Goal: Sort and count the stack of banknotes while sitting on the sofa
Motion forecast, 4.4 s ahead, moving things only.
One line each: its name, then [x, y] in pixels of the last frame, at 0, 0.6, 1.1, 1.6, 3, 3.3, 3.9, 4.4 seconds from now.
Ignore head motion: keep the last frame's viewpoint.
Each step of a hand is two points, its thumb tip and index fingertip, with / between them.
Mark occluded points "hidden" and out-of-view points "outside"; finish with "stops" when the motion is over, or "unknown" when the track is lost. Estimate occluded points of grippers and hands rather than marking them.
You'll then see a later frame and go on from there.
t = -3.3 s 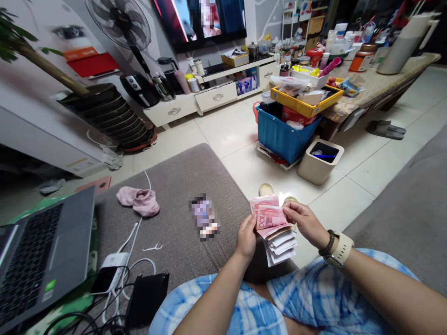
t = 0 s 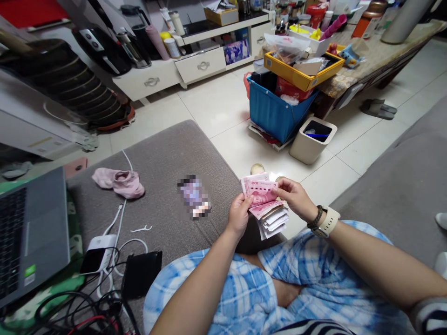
left hand: [254, 196]/[256, 192] [247, 192]/[251, 194] [247, 193]/[250, 193] [246, 194]/[249, 194] [252, 195]/[254, 192] [254, 196]/[256, 192] [251, 194]/[254, 193] [245, 193]/[249, 192]

